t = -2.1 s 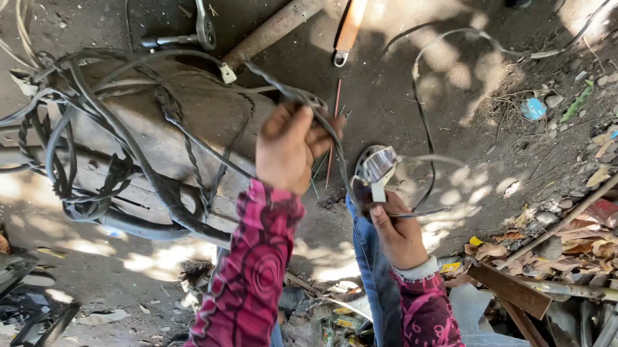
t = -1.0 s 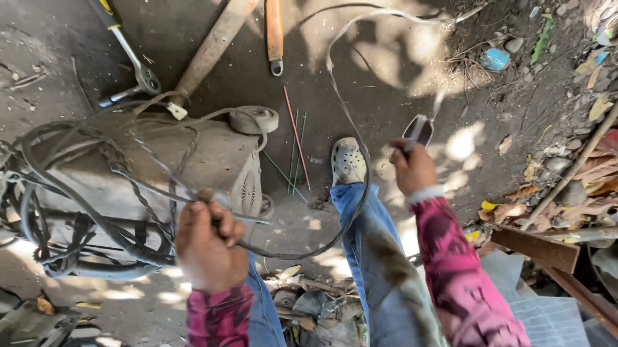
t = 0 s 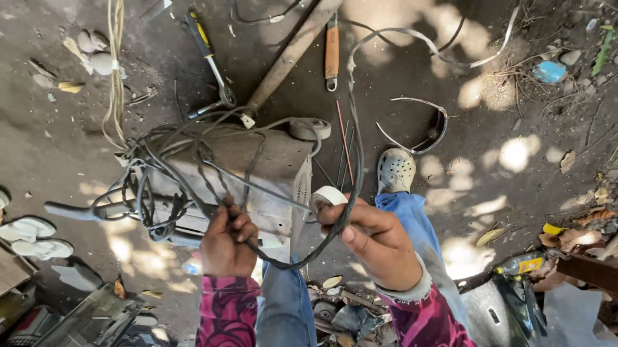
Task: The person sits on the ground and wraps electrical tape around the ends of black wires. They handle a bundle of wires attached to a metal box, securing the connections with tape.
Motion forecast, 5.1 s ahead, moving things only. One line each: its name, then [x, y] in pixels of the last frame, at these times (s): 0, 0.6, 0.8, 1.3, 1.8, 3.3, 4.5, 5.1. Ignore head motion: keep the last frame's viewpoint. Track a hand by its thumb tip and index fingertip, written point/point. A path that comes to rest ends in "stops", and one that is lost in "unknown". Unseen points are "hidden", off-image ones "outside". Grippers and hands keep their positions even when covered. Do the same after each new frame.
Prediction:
white tape roll: [328, 204] [321, 226] [301, 221] [307, 248] [299, 292] [268, 287] [294, 267] [268, 254]
long black cable with taped splices: [288, 266] [298, 258] [288, 273] [267, 265] [267, 275] [263, 279] [242, 268] [302, 278]
left hand: [219, 208]/[228, 199] [287, 273]/[284, 258] [279, 292]/[278, 282] [261, 279]/[272, 269] [268, 299]/[281, 269] [238, 269]/[265, 255] [246, 283]/[244, 266] [294, 301]/[294, 286]
right hand: [351, 231]/[330, 212] [340, 240]/[325, 216] [324, 234]/[307, 228] [314, 268]/[310, 214] [328, 317]/[308, 264] [262, 294]/[271, 284] [307, 266]/[286, 248] [297, 265]/[298, 205]

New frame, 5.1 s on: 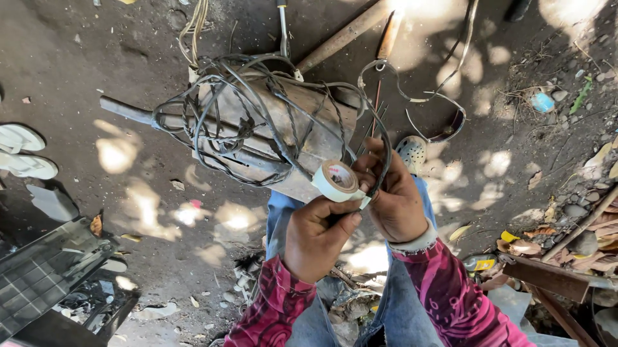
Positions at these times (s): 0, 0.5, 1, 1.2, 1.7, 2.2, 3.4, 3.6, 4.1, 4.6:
white tape roll: [336, 180] [355, 182] [362, 203] [366, 188] [323, 181] [335, 189] [359, 202] [369, 202] [350, 207] [376, 207]
long black cable with taped splices: [367, 200] [341, 201] [333, 193] [336, 195] [348, 203] [341, 203] [334, 199] [342, 198] [368, 219] [348, 210]
left hand: [356, 218]/[358, 206] [352, 210]/[357, 196] [330, 205]/[334, 203] [324, 206]/[336, 208] [342, 211]/[353, 217] [347, 220]/[348, 226] [348, 219]/[351, 224] [333, 210]/[348, 218] [356, 231]/[375, 226] [337, 219]/[351, 214]
right hand: [364, 189]/[366, 144] [384, 188]/[376, 165] [371, 228]/[362, 205] [362, 209]/[363, 187] [346, 193]/[340, 180] [329, 201]/[319, 164] [358, 220]/[347, 188] [381, 216]/[372, 189] [371, 198]/[368, 187] [388, 225]/[372, 195]

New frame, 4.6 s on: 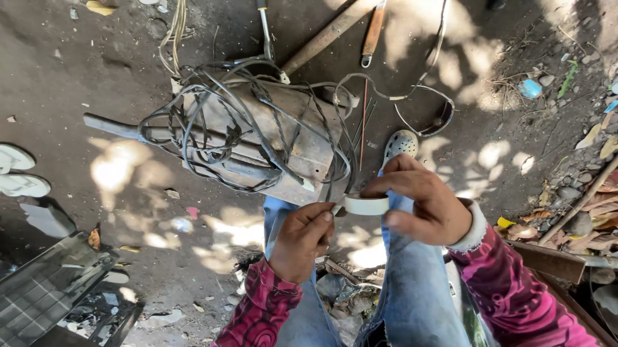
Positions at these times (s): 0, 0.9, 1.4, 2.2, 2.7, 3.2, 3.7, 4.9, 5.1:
white tape roll: [366, 204] [335, 193] [333, 194] [360, 206] hidden hidden hidden [379, 185] [418, 152]
long black cable with taped splices: [338, 207] [337, 214] [345, 214] [336, 209] [330, 216] [336, 184] [342, 181] [363, 241] [382, 215]
left hand: [328, 216]/[342, 211] [339, 227]/[343, 237] [333, 227]/[352, 229] [326, 226]/[336, 205] [328, 224]/[328, 224] [342, 188]/[329, 192] [352, 195]/[339, 204] [333, 269]/[327, 264] [320, 272]/[319, 264]
right hand: [378, 222]/[362, 193] [336, 205]/[324, 170] [349, 208]/[340, 192] [364, 229]/[355, 195] [338, 234]/[331, 212] [342, 200]/[344, 193] [371, 148]/[372, 151] [389, 204]/[374, 201] [436, 168]/[417, 164]

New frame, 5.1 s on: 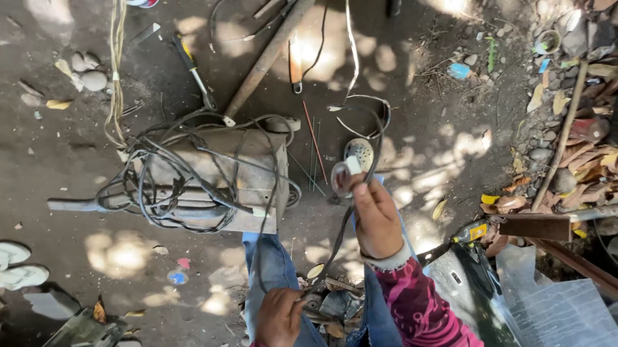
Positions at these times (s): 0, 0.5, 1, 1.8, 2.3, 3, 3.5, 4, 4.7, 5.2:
white tape roll: [346, 176] [427, 144] [419, 150] [378, 209] [376, 214] [381, 210] hidden hidden hidden [247, 246]
long black cable with taped splices: [340, 236] [389, 216] [388, 217] [372, 157] [353, 188] [394, 183] [475, 164] [413, 163] [322, 163] [322, 163]
twisted black wire: [203, 230] [203, 230] [203, 230] [203, 230] [203, 230] [203, 230] [203, 230] [203, 230] [201, 251] [195, 326]
left hand: [302, 301]/[300, 294] [273, 308]/[271, 296] [267, 309]/[265, 297] [307, 121]/[337, 112] [271, 156]/[316, 139] [342, 201]/[339, 174] [294, 236]/[287, 229] [255, 239]/[243, 233] [246, 237]/[237, 242] [245, 315]/[239, 308]
right hand: [363, 188]/[349, 187] [455, 158]/[443, 144] [459, 171]/[433, 177] [357, 236]/[368, 230] [359, 238]/[367, 234] [381, 228]/[379, 221] [555, 128]/[538, 133] unknown

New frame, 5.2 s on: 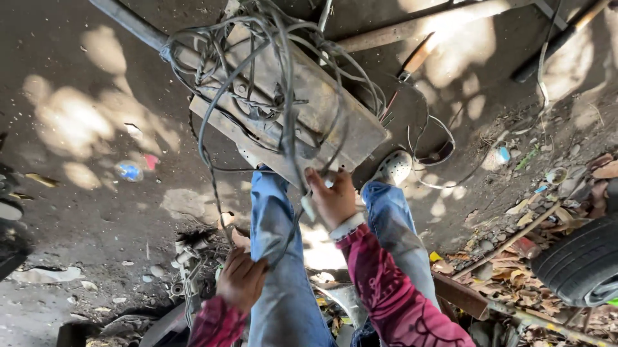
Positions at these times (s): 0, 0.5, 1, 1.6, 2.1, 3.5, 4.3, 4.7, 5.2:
white tape roll: [311, 204] [320, 261] [349, 240] [353, 244] [340, 255] [341, 197] [335, 199] [352, 211] [335, 228]
twisted black wire: [261, 265] [274, 317] [273, 299] outside [291, 314] [323, 215] [289, 229] [296, 236] [327, 268]
left hand: [266, 268]/[263, 258] [240, 286]/[225, 285] [234, 300]/[228, 289] outside [264, 329]/[259, 316] [316, 209]/[315, 195] [260, 237]/[245, 233] [243, 223]/[251, 231] [308, 264]/[311, 252]
right hand: [310, 175]/[313, 181] [328, 259]/[316, 260] [366, 236]/[355, 238] [389, 255]/[378, 263] [366, 263]/[347, 252] [354, 206]/[342, 203] [354, 198]/[340, 200] [375, 216]/[368, 221] [342, 259]/[337, 238]

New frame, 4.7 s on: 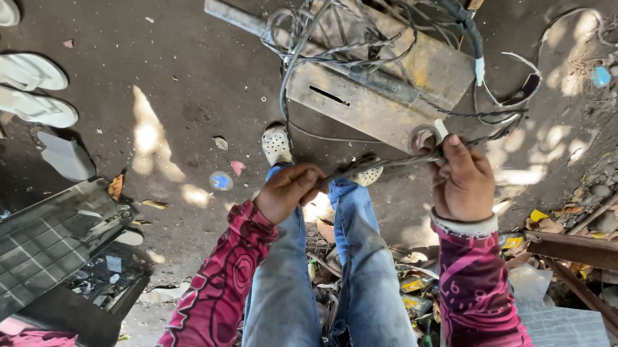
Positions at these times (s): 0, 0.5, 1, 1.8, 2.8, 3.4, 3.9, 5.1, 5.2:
white tape roll: [427, 140] [413, 154] [422, 187] [399, 187] [411, 192] [367, 168] [360, 171] stops
twisted black wire: [372, 164] [408, 180] [383, 165] [378, 168] [391, 184] [380, 187] [384, 179] stops
left hand: [313, 174]/[322, 185] [390, 196]/[390, 187] [360, 182]/[366, 184] [366, 177]/[369, 171] [389, 191]/[381, 186] [368, 196]/[366, 199] [372, 198]/[373, 190] stops
right hand: [456, 139]/[448, 146] [428, 184]/[417, 166] [432, 204]/[438, 162] [407, 199]/[421, 185] [395, 193]/[418, 191] [380, 194]/[406, 172] [396, 184]/[412, 161] [395, 169]/[406, 163] [415, 166]/[439, 155]

